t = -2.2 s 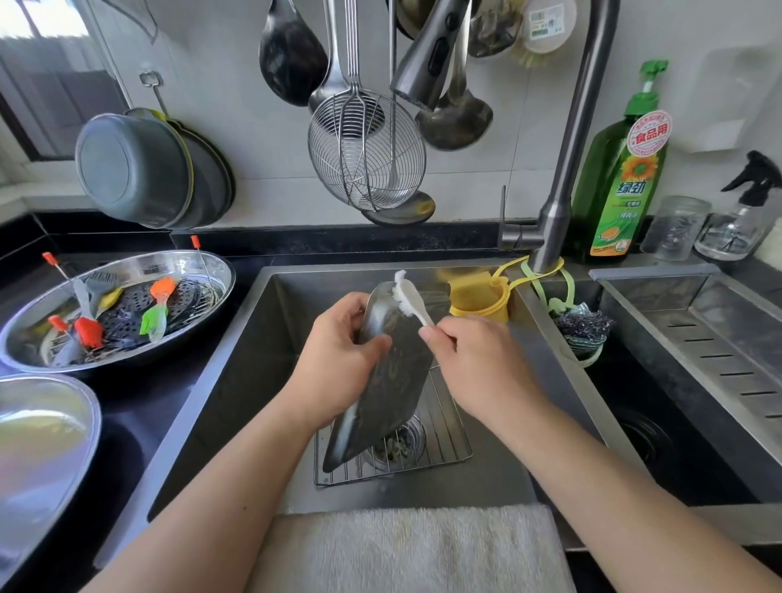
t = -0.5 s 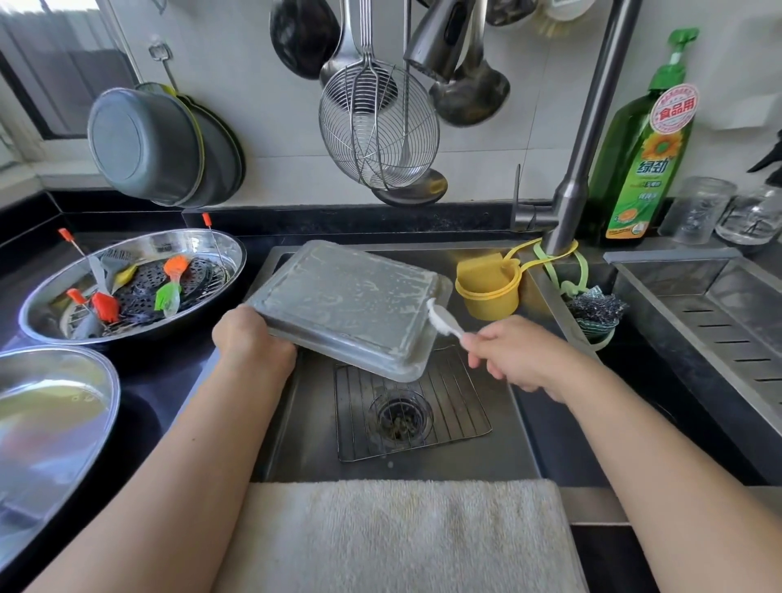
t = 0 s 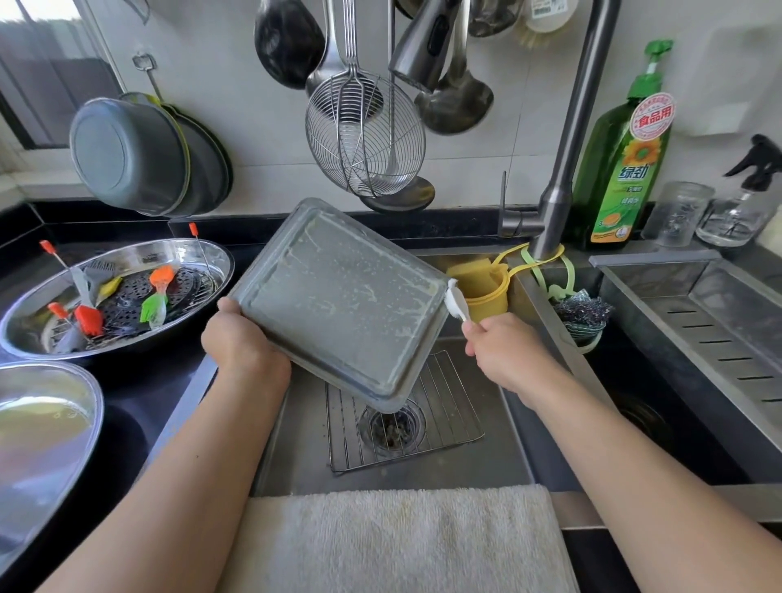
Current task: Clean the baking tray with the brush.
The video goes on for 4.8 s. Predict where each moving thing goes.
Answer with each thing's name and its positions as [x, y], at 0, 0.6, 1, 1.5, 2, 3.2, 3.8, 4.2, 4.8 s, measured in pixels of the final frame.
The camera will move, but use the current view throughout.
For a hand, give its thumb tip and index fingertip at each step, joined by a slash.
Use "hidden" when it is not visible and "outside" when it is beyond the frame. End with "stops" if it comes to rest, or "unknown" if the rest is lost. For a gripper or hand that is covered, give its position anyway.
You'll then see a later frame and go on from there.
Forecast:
gray rectangular baking tray: [341, 303] [380, 353] [369, 339] [369, 363] [350, 353] [368, 381] [377, 339] [402, 371] [403, 379]
small white cleaning brush: [458, 303] [453, 275] [447, 286] [448, 303] [451, 357] [492, 251] [438, 289] [431, 245] [402, 276]
left hand: [241, 293]/[250, 288] [287, 267]/[295, 286] [261, 269]/[278, 290] [274, 271]/[291, 296] [246, 272]/[260, 293] [319, 324]/[342, 345] [322, 326]/[332, 317] [347, 318]/[351, 308] [350, 318]/[354, 308]
right hand: [469, 315]/[472, 349] [463, 293]/[474, 333] [459, 303]/[476, 340] [461, 319]/[476, 351] [468, 368]/[491, 392] [502, 277]/[515, 315] [451, 309]/[450, 315] [451, 279]/[434, 225] [428, 309]/[404, 251]

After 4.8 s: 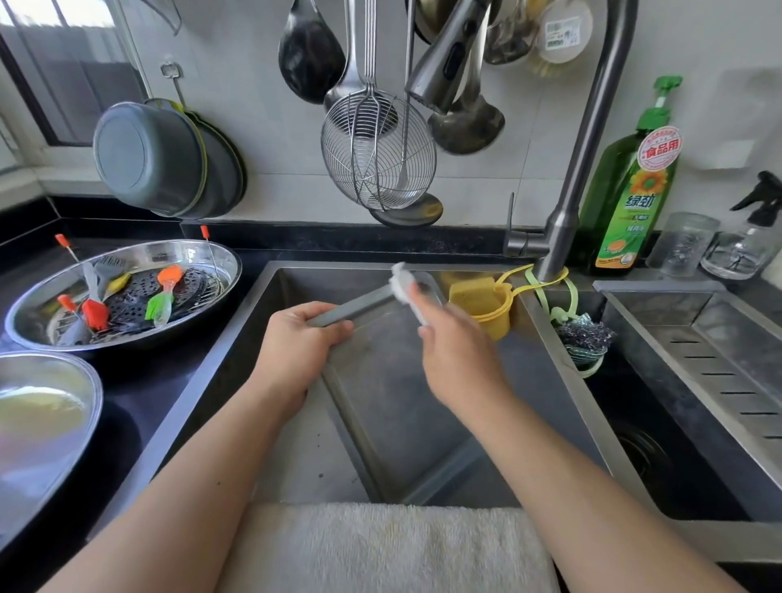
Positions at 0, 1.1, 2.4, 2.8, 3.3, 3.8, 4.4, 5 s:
gray rectangular baking tray: [401, 391] [409, 388] [422, 368] [396, 373] [396, 369] [374, 366] [389, 369] [402, 350]
small white cleaning brush: [406, 289] [393, 287] [341, 309] [399, 300] [437, 278] [377, 313] [372, 294] [326, 335]
left hand: [352, 328]/[357, 318] [365, 323]/[370, 312] [349, 348]/[363, 303] [348, 345]/[367, 297] [331, 341]/[350, 294] [314, 307]/[320, 290] [323, 298]/[342, 293] [295, 280]/[331, 277]
right hand: [430, 323]/[409, 265] [413, 327]/[398, 269] [382, 345]/[349, 294] [422, 337]/[402, 292] [469, 318]/[449, 270] [407, 343]/[386, 304] [403, 329]/[383, 287] [362, 362]/[330, 329]

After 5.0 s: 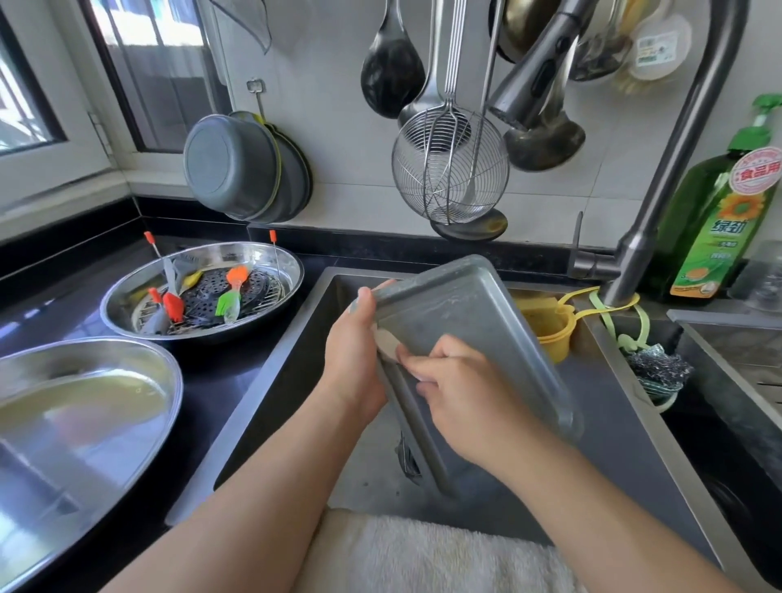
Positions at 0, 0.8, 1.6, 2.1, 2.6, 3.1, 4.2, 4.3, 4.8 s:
gray rectangular baking tray: [462, 367] [431, 367] [471, 400] [461, 396] [456, 390] [443, 389] [490, 356] [501, 350] [501, 337]
small white cleaning brush: [389, 345] [416, 410] [425, 310] [437, 305] [444, 305] [475, 352] [533, 305] [521, 306] [479, 322]
left hand: [361, 288]/[394, 287] [349, 281]/[378, 288] [378, 294]/[406, 307] [373, 286]/[399, 301] [366, 283]/[392, 295] [377, 289]/[383, 303] [416, 323]/[420, 323] [417, 320]/[422, 321] [418, 315]/[426, 314]
right hand: [422, 375]/[393, 339] [460, 416]/[426, 404] [467, 304]/[428, 303] [478, 301]/[442, 296] [479, 303]/[479, 300] [509, 376]/[486, 344] [568, 348]/[550, 299] [561, 355]/[542, 301] [522, 364]/[501, 312]

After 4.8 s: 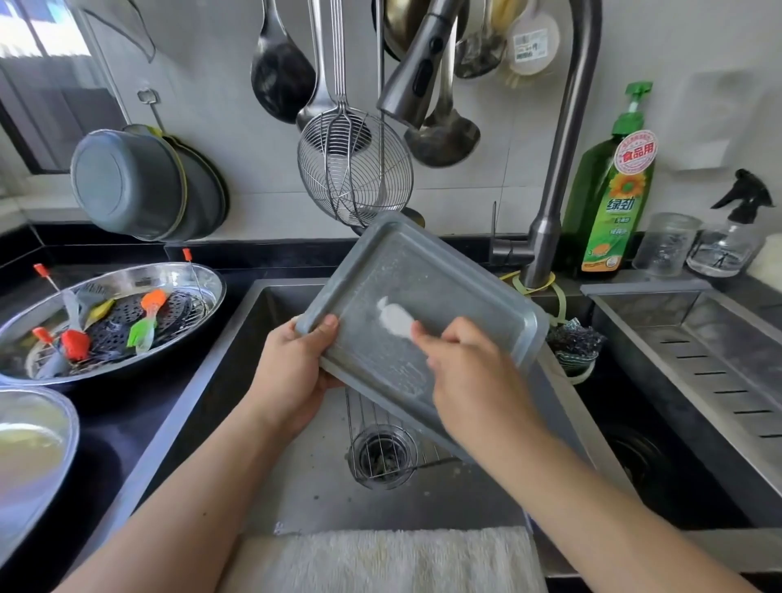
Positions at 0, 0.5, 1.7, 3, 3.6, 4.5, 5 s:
gray rectangular baking tray: [422, 333] [413, 383] [387, 403] [375, 379] [379, 356] [373, 352] [408, 383]
small white cleaning brush: [397, 320] [449, 289] [452, 322] [455, 378] [458, 340] [526, 284] [521, 281]
left hand: [338, 321]/[345, 319] [358, 329]/[347, 353] [322, 331]/[328, 324] [309, 328]/[317, 317] [304, 358]/[305, 342] [298, 367]/[307, 361] [335, 371]/[342, 371]
right hand: [442, 356]/[417, 308] [496, 334]/[469, 283] [483, 343]/[461, 319] [497, 386]/[465, 372] [489, 363]/[476, 330] [534, 321]/[538, 287] [528, 320]/[531, 294]

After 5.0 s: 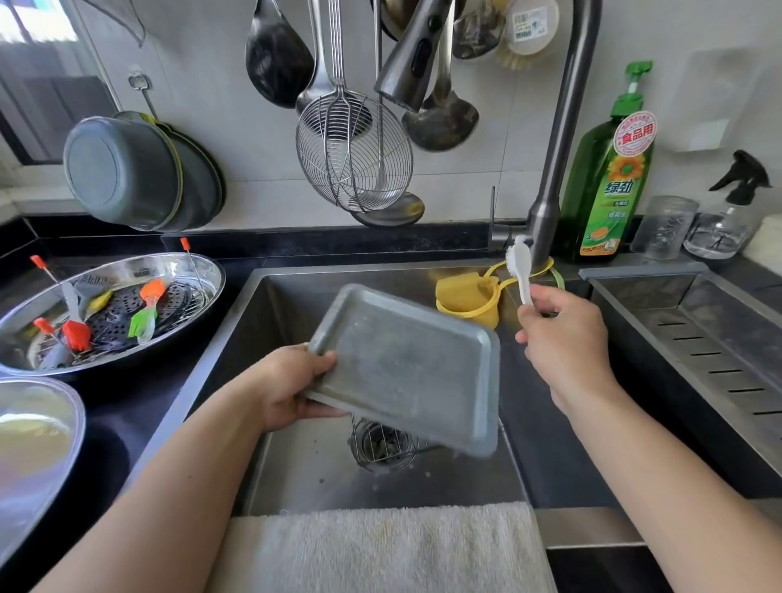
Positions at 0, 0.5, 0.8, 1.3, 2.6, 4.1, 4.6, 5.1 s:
gray rectangular baking tray: [409, 368] [387, 330] [317, 323] [325, 402] [340, 409] stops
small white cleaning brush: [520, 265] [522, 261] [504, 248] [408, 330] [277, 310] [405, 409] [436, 468] [439, 470]
left hand: [337, 357]/[344, 357] [326, 332]/[332, 347] [235, 333]/[241, 342] [228, 424]/[225, 410] [241, 426]/[248, 422] [244, 424]/[251, 425] [247, 426]/[255, 419] [248, 425]/[255, 425]
right hand: [528, 304]/[530, 278] [528, 298]/[529, 291] [516, 286]/[509, 282] [452, 376]/[426, 324] [322, 364]/[304, 293] [452, 415]/[457, 386] [512, 448]/[451, 440] [503, 460]/[451, 445]

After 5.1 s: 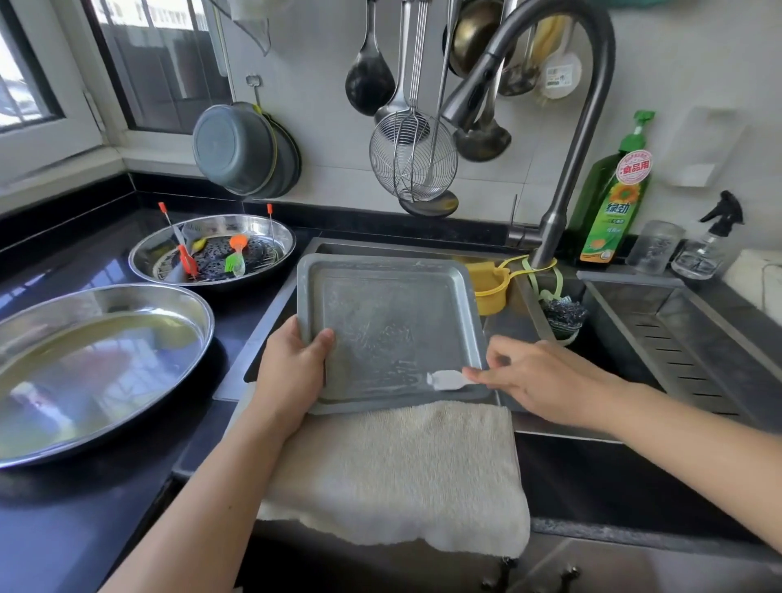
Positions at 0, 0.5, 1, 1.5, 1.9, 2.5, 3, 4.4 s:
gray rectangular baking tray: [390, 331] [389, 330] [396, 330] [394, 331] [393, 332] [387, 332] [363, 306] [332, 291]
small white cleaning brush: [448, 380] [390, 385] [464, 306] [477, 378] [462, 278] [463, 377] [464, 319] [403, 331]
left hand: [327, 329]/[332, 329] [327, 327]/[330, 324] [332, 328]/[337, 326] [333, 328]/[337, 326] [331, 329]/[336, 327] [329, 327]/[334, 319] [309, 319]/[307, 312] [288, 321]/[285, 299]
right hand: [493, 378]/[459, 364] [429, 376]/[425, 373] [503, 322]/[479, 298] [536, 390]/[491, 357] [480, 266]/[513, 281] [512, 398]/[476, 377] [494, 346]/[489, 312] [439, 353]/[421, 331]

